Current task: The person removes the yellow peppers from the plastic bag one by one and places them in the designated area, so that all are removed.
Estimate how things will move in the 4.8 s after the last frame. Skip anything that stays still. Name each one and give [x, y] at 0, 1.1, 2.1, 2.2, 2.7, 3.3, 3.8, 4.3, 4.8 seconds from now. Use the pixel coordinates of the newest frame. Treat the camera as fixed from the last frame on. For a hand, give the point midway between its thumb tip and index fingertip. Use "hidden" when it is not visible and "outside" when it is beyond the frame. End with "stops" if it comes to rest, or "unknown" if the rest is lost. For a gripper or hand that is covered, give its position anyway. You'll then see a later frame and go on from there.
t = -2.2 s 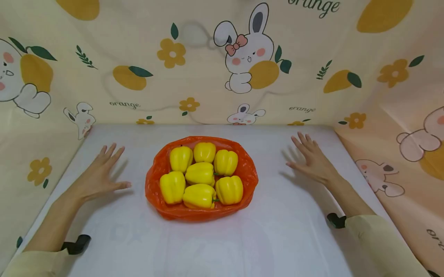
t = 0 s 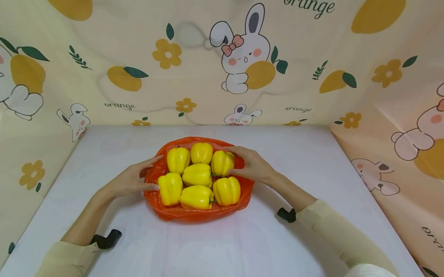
yellow bell pepper: [223, 163] [222, 162] [234, 148] [235, 146] [243, 139] [252, 133] [258, 131] [261, 130] [262, 129]
right hand: [229, 161] [222, 161] [236, 147] [238, 146] [246, 137] [256, 130] [263, 127] [266, 126] [268, 126]

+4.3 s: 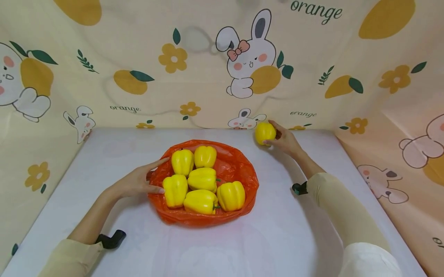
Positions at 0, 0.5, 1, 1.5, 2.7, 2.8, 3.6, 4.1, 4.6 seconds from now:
right hand: [270, 130] [273, 130] [275, 129] [277, 128] [260, 151] [259, 154] [243, 179] [237, 190] [234, 192]

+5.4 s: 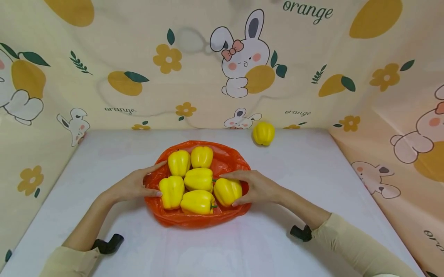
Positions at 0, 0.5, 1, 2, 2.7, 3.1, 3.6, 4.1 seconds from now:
yellow bell pepper: [228, 192] [234, 174] [244, 160] [267, 133] [281, 126] [285, 126] [283, 130] [280, 133]
right hand: [230, 190] [238, 173] [249, 159] [273, 133] [285, 124] [289, 124] [287, 127] [284, 130]

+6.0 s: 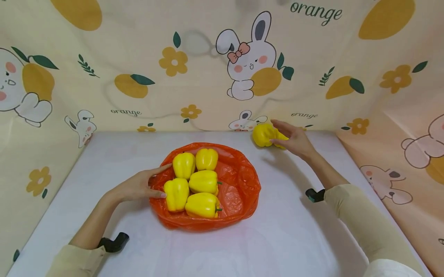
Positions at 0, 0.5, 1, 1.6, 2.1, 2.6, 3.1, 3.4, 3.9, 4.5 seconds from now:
yellow bell pepper: [206, 159] [206, 159] [206, 159] [206, 159] [206, 159] [206, 158] [211, 159] [214, 157] [229, 144] [248, 134]
right hand: [275, 131] [258, 139] [239, 148] [221, 156] [214, 157] [212, 158] [216, 158] [220, 155] [236, 141] [255, 132]

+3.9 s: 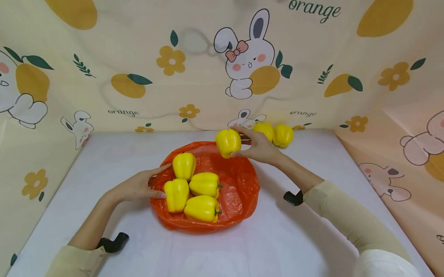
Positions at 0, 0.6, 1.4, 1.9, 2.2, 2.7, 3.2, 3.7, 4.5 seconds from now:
yellow bell pepper: [228, 143] [247, 133] [271, 126] [284, 123] [290, 123] [301, 125] [305, 130] [304, 135] [298, 138]
right hand: [235, 141] [254, 131] [278, 124] [291, 121] [298, 120] [308, 122] [312, 128] [311, 133] [305, 135]

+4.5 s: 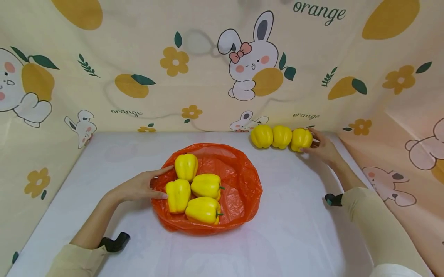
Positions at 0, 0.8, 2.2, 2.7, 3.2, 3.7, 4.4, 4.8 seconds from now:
yellow bell pepper: [206, 185] [206, 185] [206, 185] [206, 185] [206, 185] [206, 185] [210, 185] [214, 180]
right hand: [308, 138] [309, 129] [257, 153] [233, 163] [218, 175] [211, 182] [213, 184] [217, 177]

